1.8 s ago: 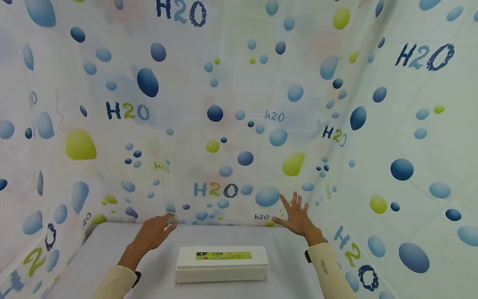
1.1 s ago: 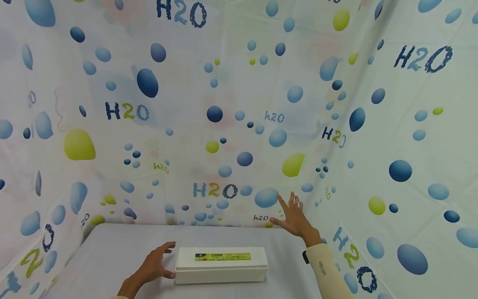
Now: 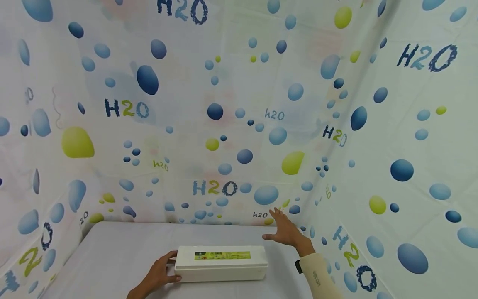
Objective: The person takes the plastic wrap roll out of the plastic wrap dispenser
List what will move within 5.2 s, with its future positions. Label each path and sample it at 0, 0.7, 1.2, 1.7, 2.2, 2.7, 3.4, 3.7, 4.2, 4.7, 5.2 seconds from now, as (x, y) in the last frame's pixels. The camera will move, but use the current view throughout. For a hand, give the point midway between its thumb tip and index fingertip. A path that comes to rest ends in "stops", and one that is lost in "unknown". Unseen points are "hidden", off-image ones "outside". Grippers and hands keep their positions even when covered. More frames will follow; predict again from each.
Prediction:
white dispenser lid with yellow-green label: (222, 257) (222, 257) (221, 256) (220, 256) (220, 256) (220, 256) (220, 253) (225, 248) (231, 242) (242, 239) (250, 238)
right hand: (261, 224) (252, 250) (251, 256) (249, 258) (249, 258) (249, 255) (250, 253) (254, 251) (260, 248) (269, 248) (277, 251)

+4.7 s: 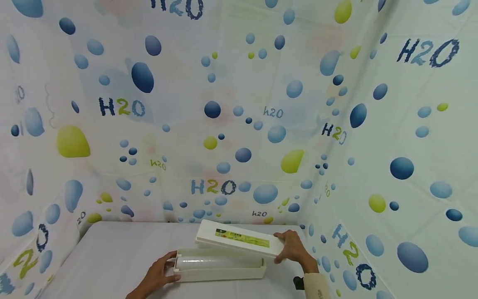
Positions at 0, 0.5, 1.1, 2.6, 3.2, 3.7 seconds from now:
white dispenser lid with yellow-green label: (240, 238) (249, 237) (261, 236) (289, 244) (298, 251) (304, 258)
right hand: (268, 247) (276, 250) (286, 251) (313, 268) (323, 278) (329, 288)

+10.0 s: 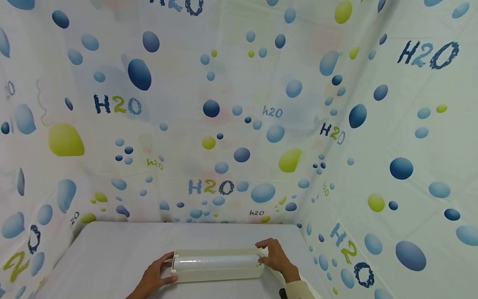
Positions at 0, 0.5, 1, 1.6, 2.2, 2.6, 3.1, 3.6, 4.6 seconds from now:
plastic wrap roll: (217, 262) (217, 262) (217, 261) (218, 259) (219, 258) (219, 258) (220, 258) (223, 248) (228, 230)
right hand: (251, 254) (248, 259) (245, 260) (246, 257) (248, 252) (248, 253) (250, 250) (254, 243) (254, 226)

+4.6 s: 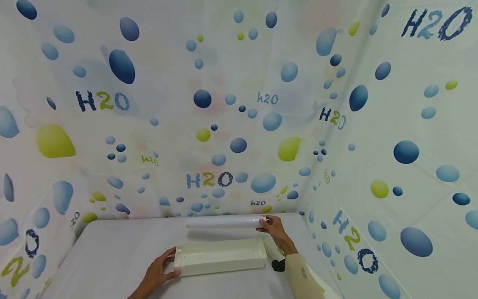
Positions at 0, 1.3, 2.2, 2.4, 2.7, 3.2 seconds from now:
plastic wrap roll: (227, 223) (227, 226) (226, 231) (226, 232) (225, 233) hidden
right hand: (254, 218) (253, 217) (252, 226) stops

